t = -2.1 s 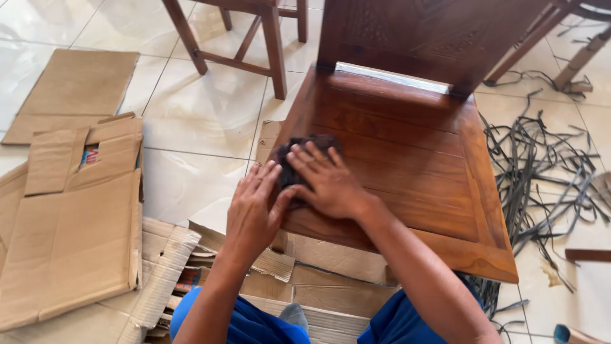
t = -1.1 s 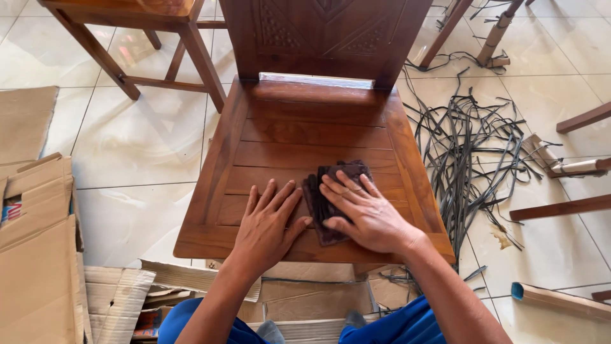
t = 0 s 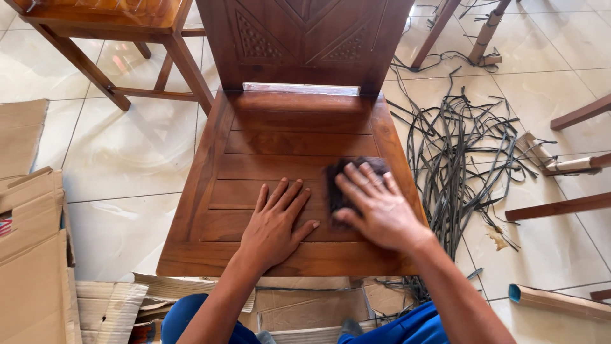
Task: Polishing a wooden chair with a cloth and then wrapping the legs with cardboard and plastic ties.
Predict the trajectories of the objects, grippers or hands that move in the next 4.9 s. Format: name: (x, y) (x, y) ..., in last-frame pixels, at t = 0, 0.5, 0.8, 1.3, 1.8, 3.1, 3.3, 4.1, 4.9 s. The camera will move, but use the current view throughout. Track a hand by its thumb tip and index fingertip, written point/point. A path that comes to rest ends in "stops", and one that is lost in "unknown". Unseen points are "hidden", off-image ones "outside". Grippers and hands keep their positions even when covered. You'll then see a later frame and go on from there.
dark polishing cloth: (355, 187) (337, 163) (327, 146) (290, 138) (241, 136) (372, 144) (346, 176) (366, 130) (264, 111)
left hand: (315, 224)/(308, 190) (300, 222)/(297, 194) (259, 212)/(246, 181) (257, 205)/(245, 180) (254, 197)/(244, 180) (259, 204)/(244, 186) (257, 208)/(242, 189) (315, 145)/(309, 125) (283, 125)/(272, 106)
right hand: (339, 215)/(339, 176) (326, 186)/(326, 153) (308, 169)/(313, 137) (270, 161)/(277, 129) (221, 158)/(226, 126) (353, 160)/(363, 132) (336, 201)/(331, 164) (346, 145)/(353, 119) (266, 147)/(255, 120)

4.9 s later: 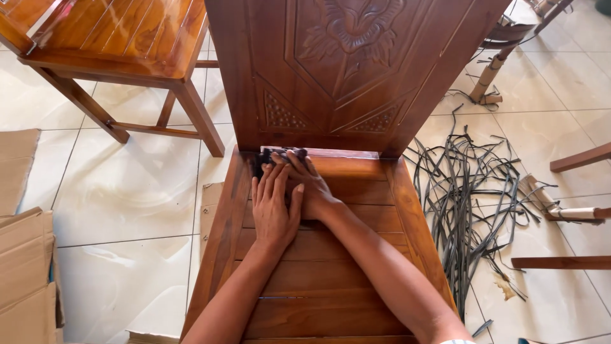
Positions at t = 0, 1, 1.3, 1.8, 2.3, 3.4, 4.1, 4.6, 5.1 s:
dark polishing cloth: (277, 162) (388, 189) (355, 197) (356, 190) (379, 129) (286, 109) (247, 128) (319, 105) (368, 91)
left hand: (301, 186)/(289, 166) (326, 208)/(322, 192) (326, 208)/(321, 192) (326, 195)/(322, 185) (329, 194)/(323, 178) (328, 193)/(321, 177) (327, 195)/(319, 177) (322, 192)/(315, 175) (321, 193)/(314, 176)
right hand: (279, 200)/(266, 171) (375, 199)/(379, 180) (348, 211)/(341, 193) (357, 207)/(349, 186) (350, 148)/(374, 121) (281, 131)/(272, 108) (253, 148)/(232, 131) (312, 128)/(306, 102) (341, 121)/(359, 85)

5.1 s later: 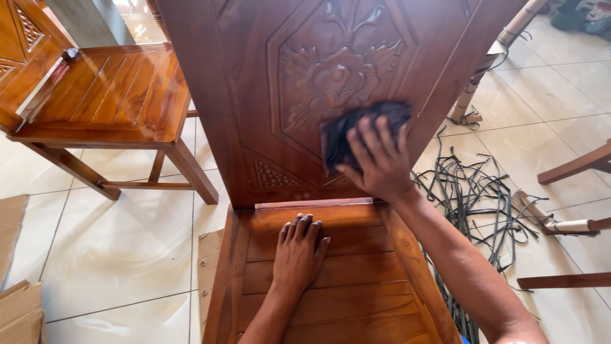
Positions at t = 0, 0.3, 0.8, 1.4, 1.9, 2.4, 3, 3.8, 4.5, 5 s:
dark polishing cloth: (361, 136) (414, 88) (446, 6) outside outside (236, 146) (338, 178) (270, 214) (398, 230) (401, 287)
left hand: (326, 239)/(317, 221) (328, 242)/(317, 225) (327, 240)/(316, 224) (325, 237)/(316, 221) (322, 237)/(312, 220) (321, 237)/(311, 222) (328, 235)/(320, 218) (297, 222)/(296, 215) (332, 220)/(326, 221) (332, 225)/(327, 223)
right hand: (337, 166)/(351, 131) (384, 108)/(417, 74) (392, 38)/outside outside (200, 6)/outside (245, 182)/(220, 148) (336, 202)/(328, 178) (284, 251)/(281, 228) (383, 246)/(398, 215) (388, 318)/(391, 269)

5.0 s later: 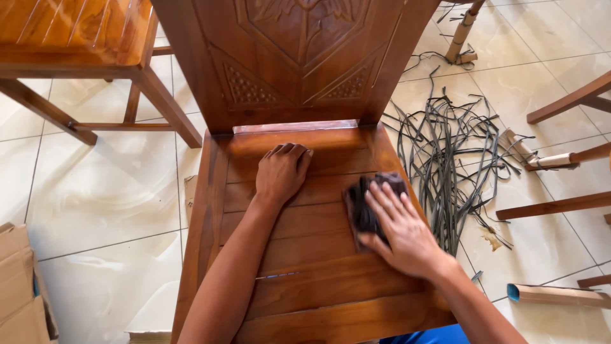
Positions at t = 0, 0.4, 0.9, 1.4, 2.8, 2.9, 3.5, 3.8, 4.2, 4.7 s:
dark polishing cloth: (374, 208) (395, 191) (281, 269) (243, 199) (316, 308) (359, 298) (273, 296) (196, 300) (306, 308) (380, 296)
left hand: (310, 153)/(305, 153) (303, 176)/(302, 167) (220, 216)/(215, 201) (206, 211)/(198, 197) (239, 238)/(228, 223) (236, 238)/(227, 225) (202, 262)/(202, 255) outside outside/(218, 337) outside/(253, 328)
right hand: (361, 237)/(365, 193) (377, 213)/(393, 177) (281, 321)/(266, 266) (224, 238)/(229, 194) outside/(305, 311) outside/(349, 292) outside/(257, 296) outside/(162, 331) outside/(294, 319) (374, 332)/(374, 298)

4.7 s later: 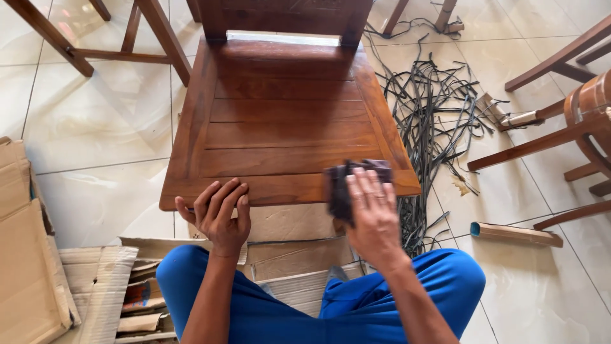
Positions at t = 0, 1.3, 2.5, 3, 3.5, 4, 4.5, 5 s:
dark polishing cloth: (355, 189) (228, 167) stops
dark carved wooden chair: (286, 97) (286, 97) (281, 82) (275, 86) (251, 65) (231, 60) (199, 69) (174, 55)
folded cardboard strip: (180, 247) (180, 247) (180, 247) (180, 247) (180, 247) (180, 247) (121, 162) (121, 167)
left hand: (245, 194)/(245, 183) (235, 197)/(228, 183) (258, 192)/(189, 178) (250, 199)/(187, 194) (195, 155)/(143, 136) (159, 119)/(105, 95) (187, 178)/(175, 172) (190, 192)/(178, 190)
right hand: (347, 219)/(349, 176) (295, 240)/(287, 218) (383, 176)/(409, 183) (378, 192)/(384, 194) (335, 175)/(343, 189) (293, 170)/(301, 169) (282, 188)/(286, 178) (284, 196)/(286, 181)

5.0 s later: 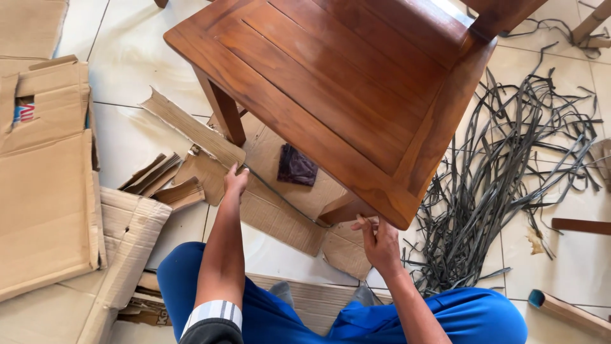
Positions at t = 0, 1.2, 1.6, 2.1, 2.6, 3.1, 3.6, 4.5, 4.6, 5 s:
dark carved wooden chair: (344, 76) (399, 131) (399, 131) (399, 131) (399, 131) (399, 131) (399, 131) (408, 111) (413, 109) (385, 95)
folded cardboard strip: (195, 130) (268, 183) (306, 189) (345, 238) (344, 224) (345, 221) (348, 202) (325, 194) (320, 193) (312, 203)
black plastic tie: (284, 201) (311, 217) (314, 227) (522, 194) (465, 243) hidden hidden hidden hidden hidden
left hand: (250, 169)/(238, 162) (289, 212)/(292, 211) (310, 208)/(308, 207) (356, 227)/(355, 216) (353, 218)/(349, 205) (365, 224)/(364, 208) (365, 210)/(344, 177) (358, 210)/(338, 178) (357, 210)/(336, 178) (342, 207)/(330, 189)
right hand: (363, 220)/(368, 204) (327, 247)/(329, 236) (327, 257)/(336, 256) (520, 196)/(523, 197) (464, 244)/(464, 245) (360, 239)/(362, 211) (354, 212)/(368, 184) (342, 206)/(350, 201) (334, 209)/(346, 204) (372, 206)/(375, 199)

